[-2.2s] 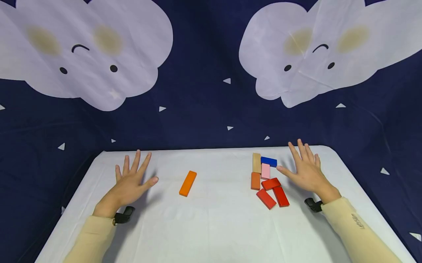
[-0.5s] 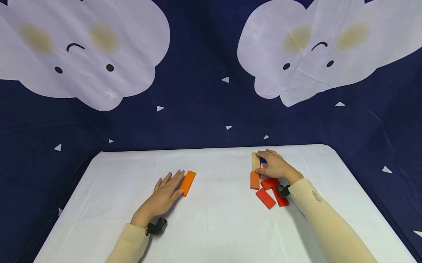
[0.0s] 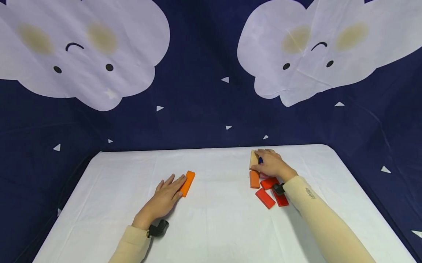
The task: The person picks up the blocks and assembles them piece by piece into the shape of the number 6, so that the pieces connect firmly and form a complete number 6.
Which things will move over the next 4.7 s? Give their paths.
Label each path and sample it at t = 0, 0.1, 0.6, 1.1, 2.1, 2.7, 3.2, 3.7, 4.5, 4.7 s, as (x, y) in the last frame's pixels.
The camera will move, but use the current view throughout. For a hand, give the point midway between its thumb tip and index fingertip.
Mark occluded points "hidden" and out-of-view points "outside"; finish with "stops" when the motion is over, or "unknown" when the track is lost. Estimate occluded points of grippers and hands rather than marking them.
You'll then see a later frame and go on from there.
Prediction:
natural wood block: (254, 159) (254, 159) (253, 158) (252, 157) (235, 155) (220, 158) (213, 159) (206, 160) (200, 160) (199, 160)
right hand: (255, 159) (255, 158) (254, 158) (253, 156) (235, 155) (220, 158) (213, 159) (207, 159) (200, 161) (199, 163)

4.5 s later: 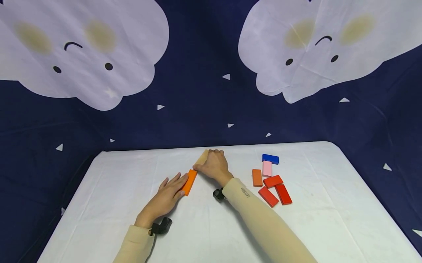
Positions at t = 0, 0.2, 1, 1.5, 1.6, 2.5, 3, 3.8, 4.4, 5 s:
right hand: (202, 160) (201, 162) (204, 158) (204, 160) (204, 160) (205, 160) (208, 157) (235, 159) (254, 169) (255, 178)

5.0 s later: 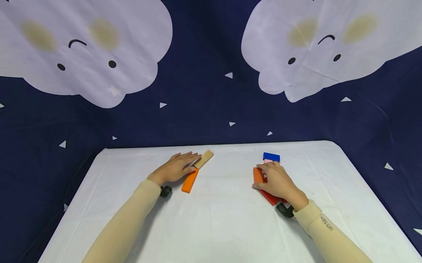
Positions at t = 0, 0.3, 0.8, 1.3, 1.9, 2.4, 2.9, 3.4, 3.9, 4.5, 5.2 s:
salmon orange block: (258, 176) (258, 176) (257, 175) (251, 175) (237, 179) (225, 184) (215, 191) (204, 196) (196, 200) (189, 203) (186, 203)
right hand: (256, 176) (257, 176) (256, 176) (249, 176) (235, 179) (223, 185) (212, 191) (201, 196) (193, 201) (186, 204) (183, 205)

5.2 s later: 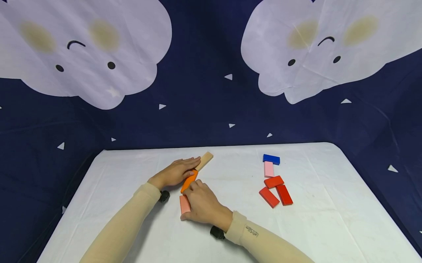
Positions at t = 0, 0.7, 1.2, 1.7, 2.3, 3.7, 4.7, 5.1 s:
right hand: (183, 207) (184, 206) (185, 206) (185, 204) (211, 190) (263, 198) (264, 200) (260, 202)

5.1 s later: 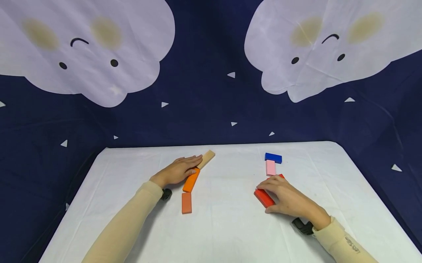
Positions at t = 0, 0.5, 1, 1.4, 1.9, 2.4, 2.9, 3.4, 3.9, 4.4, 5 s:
coral red block: (264, 198) (253, 202) (245, 204) (236, 206) (224, 211) (214, 215) (203, 221) (196, 224) stops
right hand: (262, 200) (251, 205) (242, 207) (233, 210) (221, 214) (210, 218) (199, 225) (193, 228) (191, 228) (193, 227) (196, 227)

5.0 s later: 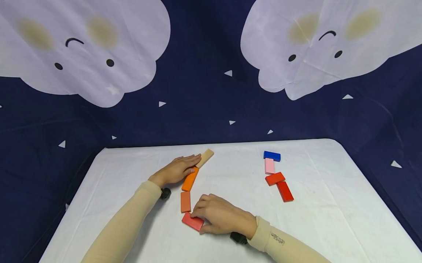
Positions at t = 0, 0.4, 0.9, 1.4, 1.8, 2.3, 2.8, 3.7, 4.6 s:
right hand: (195, 226) (194, 226) (201, 219) (223, 206) (241, 198) (263, 190) (279, 186) (284, 191) (287, 192)

